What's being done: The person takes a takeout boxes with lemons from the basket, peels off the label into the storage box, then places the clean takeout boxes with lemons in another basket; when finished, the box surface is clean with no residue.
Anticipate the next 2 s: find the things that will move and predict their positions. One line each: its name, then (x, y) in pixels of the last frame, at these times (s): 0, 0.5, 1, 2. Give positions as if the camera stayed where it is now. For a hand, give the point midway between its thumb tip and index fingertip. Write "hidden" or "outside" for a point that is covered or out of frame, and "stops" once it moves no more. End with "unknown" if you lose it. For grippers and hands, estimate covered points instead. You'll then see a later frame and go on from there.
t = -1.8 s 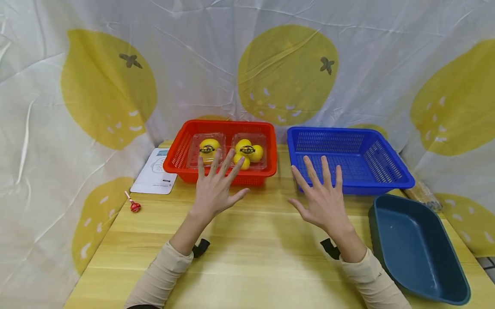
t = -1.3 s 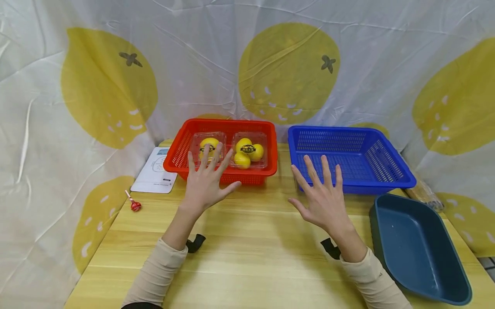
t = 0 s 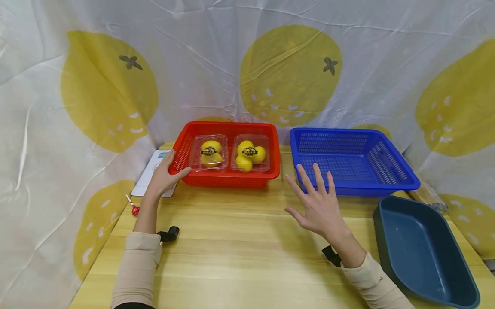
right hand: (281, 193) (279, 186) (270, 178) (247, 138)

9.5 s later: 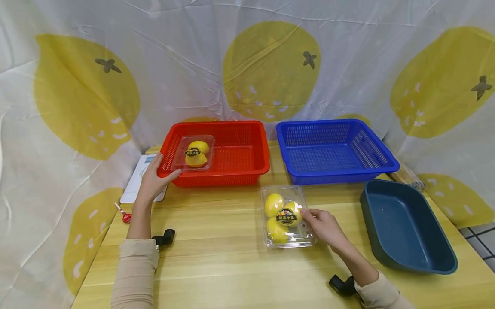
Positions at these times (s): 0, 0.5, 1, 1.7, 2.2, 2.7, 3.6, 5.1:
left hand: (163, 160) (163, 161) (170, 159) (230, 191) (256, 199) (263, 202) unknown
right hand: (297, 217) (296, 218) (296, 216) (296, 216) (297, 214) (295, 215) (297, 196) (281, 214)

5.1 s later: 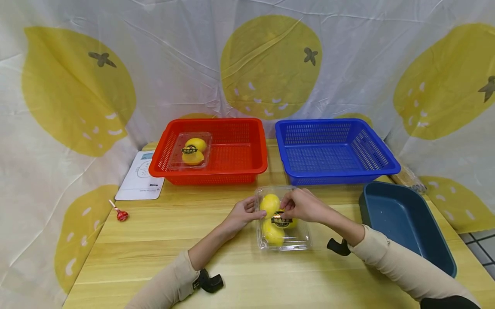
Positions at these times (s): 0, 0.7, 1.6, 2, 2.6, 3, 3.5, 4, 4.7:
black and gold label sticker: (282, 220) (282, 219) (283, 218) (284, 218) (284, 218) (285, 217) (288, 215) (329, 201) (385, 200)
right hand: (278, 216) (280, 215) (282, 215) (283, 215) (283, 213) (283, 212) (286, 210) (327, 197) (382, 195)

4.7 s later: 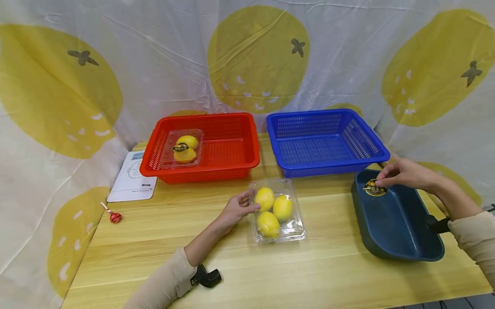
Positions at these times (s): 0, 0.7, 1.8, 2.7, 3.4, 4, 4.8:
right hand: (372, 184) (371, 193) (372, 197) (370, 194) (357, 182) (330, 184) (294, 203)

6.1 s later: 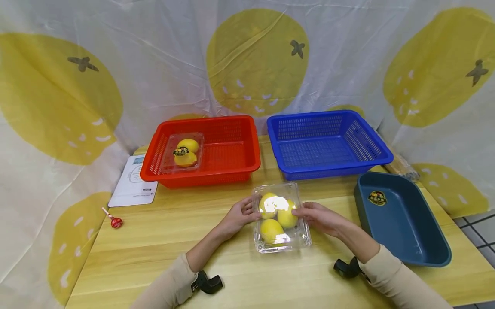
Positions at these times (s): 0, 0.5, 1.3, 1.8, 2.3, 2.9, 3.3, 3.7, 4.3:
left hand: (256, 204) (257, 205) (264, 178) (283, 152) stops

